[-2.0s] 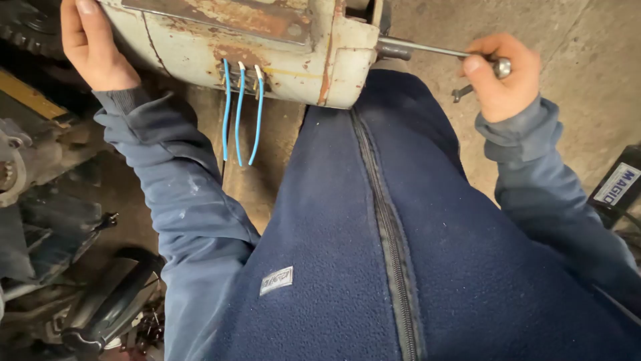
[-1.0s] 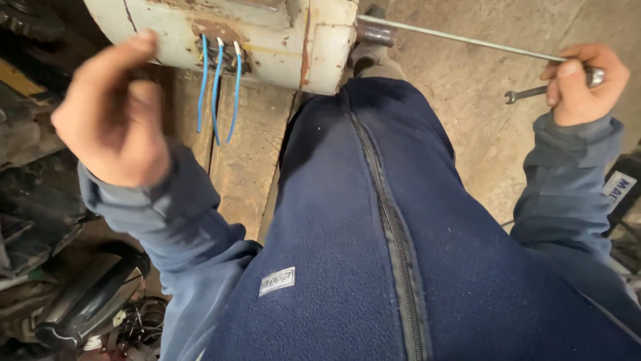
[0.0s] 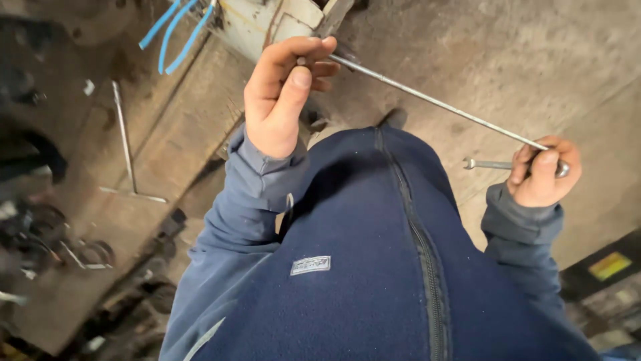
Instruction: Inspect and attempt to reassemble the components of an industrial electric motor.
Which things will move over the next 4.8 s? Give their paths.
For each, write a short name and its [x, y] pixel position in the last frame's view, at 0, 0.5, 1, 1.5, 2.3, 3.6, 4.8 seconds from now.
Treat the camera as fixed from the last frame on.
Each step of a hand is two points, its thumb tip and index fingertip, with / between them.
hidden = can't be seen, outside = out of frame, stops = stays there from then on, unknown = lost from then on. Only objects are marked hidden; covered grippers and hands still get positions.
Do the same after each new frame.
long threaded metal rod: [437, 102] [493, 106] [519, 105] [507, 111] [483, 109] [468, 112] [451, 118]
small combination wrench: [513, 166] [573, 147] [586, 152] [583, 147] [561, 147] [543, 158] [523, 163]
small metal nut: [301, 61] [388, 86] [426, 79] [404, 95] [389, 97] [385, 98] [384, 100]
left hand: [302, 72]/[310, 48] [385, 96]/[399, 65] [422, 88]/[440, 61] [397, 103]/[418, 80] [382, 104]/[404, 86] [378, 106]/[402, 85] [372, 111]/[386, 96]
right hand: [554, 159]/[538, 151] [621, 131]/[602, 125] [639, 139]/[620, 130] [635, 134]/[615, 127] [612, 119]/[584, 127] [566, 129]/[553, 137] [538, 130]/[525, 137]

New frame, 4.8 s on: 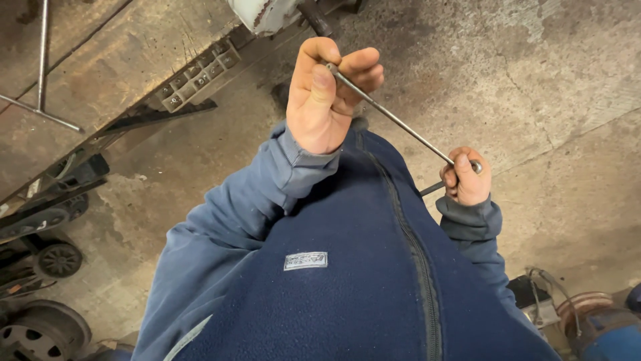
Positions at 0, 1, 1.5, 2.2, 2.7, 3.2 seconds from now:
long threaded metal rod: [393, 117] [309, 123] [162, 38] [155, 30] [150, 34] [145, 33]
small combination wrench: [446, 183] [402, 149] [329, 79] [325, 70] [319, 68] [325, 73]
dark steel motor shaft: [316, 18] [316, 18] [307, 10] outside [291, 0] [302, 6]
small metal nut: [330, 67] [196, 116] hidden hidden hidden hidden
left hand: [316, 73]/[334, 64] [169, 79]/[235, 109] [213, 44]/outside [249, 47]/outside [245, 45]/outside [245, 42]/outside
right hand: [463, 155]/[453, 161] [398, 116]/[390, 123] [337, 18]/[320, 37] [323, 29]/[330, 21] [315, 35]/[323, 11] [331, 29]/[322, 35]

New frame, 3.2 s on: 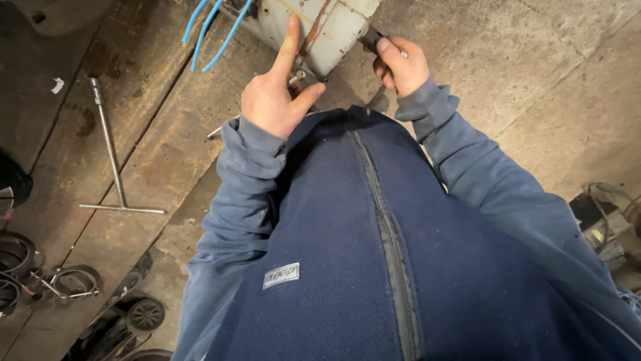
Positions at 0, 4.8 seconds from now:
long threaded metal rod: [234, 120] [243, 151]
left hand: [319, 92]/[287, 18] [73, 155]/[69, 127]

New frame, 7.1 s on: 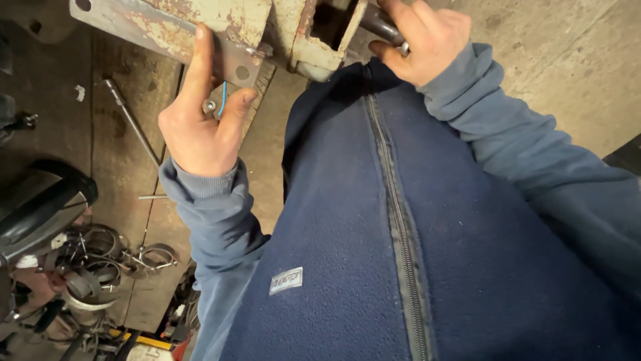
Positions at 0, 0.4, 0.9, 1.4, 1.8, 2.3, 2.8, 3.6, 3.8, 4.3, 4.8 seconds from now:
long threaded metal rod: [208, 105] [209, 103] [208, 105] [209, 108] [211, 115] [211, 133] [212, 150] [254, 153] [253, 161] [247, 168] [248, 161]
small combination wrench: [404, 47] [409, 42] [423, 38] [417, 44] [413, 48] [405, 44] [398, 40] [407, 38] [407, 67] [401, 45] [410, 40]
dark steel motor shaft: [382, 24] [385, 21] [381, 21] [381, 19] [387, 24] [379, 33] [358, 30] [361, 40] [356, 50] [360, 49] [370, 42]
left hand: [247, 93]/[199, 33] [255, 85]/[198, 33] [245, 89]/[196, 39] [254, 91]/[200, 41] [252, 99]/[204, 46] [250, 114]/[207, 73] [234, 116]/[187, 91] [230, 127]/[182, 117] [229, 137]/[182, 127] [223, 143]/[188, 134] [225, 138]/[197, 124]
right hand: [380, 45]/[385, 4] [383, 38]/[396, 23] [394, 37]/[407, 2] [395, 16]/[396, 32] [392, 42]/[400, 25] [397, 10]/[397, 36] [376, 43]/[395, 37] [390, 42]/[394, 44] [385, 38]/[385, 63] [388, 50]/[388, 53] [393, 47]/[389, 44]

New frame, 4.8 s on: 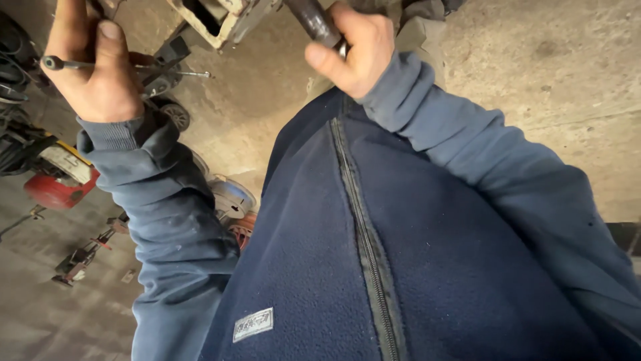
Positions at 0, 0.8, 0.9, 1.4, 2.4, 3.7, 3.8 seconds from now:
long threaded metal rod: [135, 68] [137, 70] [139, 71] [142, 73] [144, 77] [166, 89] hidden
small combination wrench: [343, 50] [339, 77] [338, 81] [332, 78] [329, 95] [399, 81] [410, 88]
dark steel motor shaft: [314, 20] [322, 24] [322, 24] [330, 29] [331, 39] [315, 23] [315, 23]
left hand: [109, 30]/outside [116, 22]/[110, 8] [117, 30]/[102, 5] [124, 26]/[117, 21] [116, 43]/[111, 32] [136, 45]/[142, 52] [127, 40]/[120, 45]
right hand: [308, 51]/[332, 36] [324, 43]/[331, 41] [340, 28]/[323, 37] [340, 43]/[322, 28] [350, 12]/[332, 49] [404, 8]/[393, 39] [443, 20]/[429, 44]

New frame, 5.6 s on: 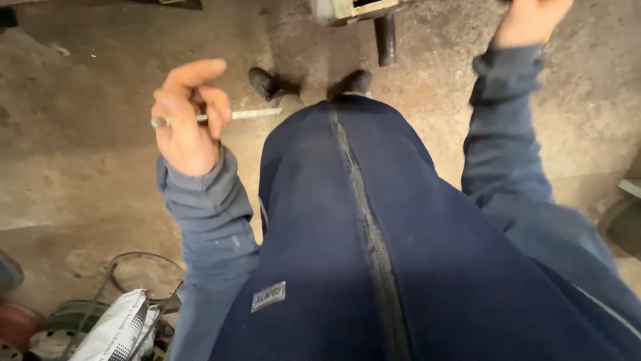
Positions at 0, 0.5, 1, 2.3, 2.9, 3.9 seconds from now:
long threaded metal rod: [228, 116] [218, 84] [218, 82] [305, 91] [288, 95] [229, 159]
left hand: [163, 93]/[218, 74] [66, 11]/[138, 27] [71, 34]/[113, 15] [204, 95]/[210, 74] [177, 86]/[179, 74] [49, 169]/[76, 131]

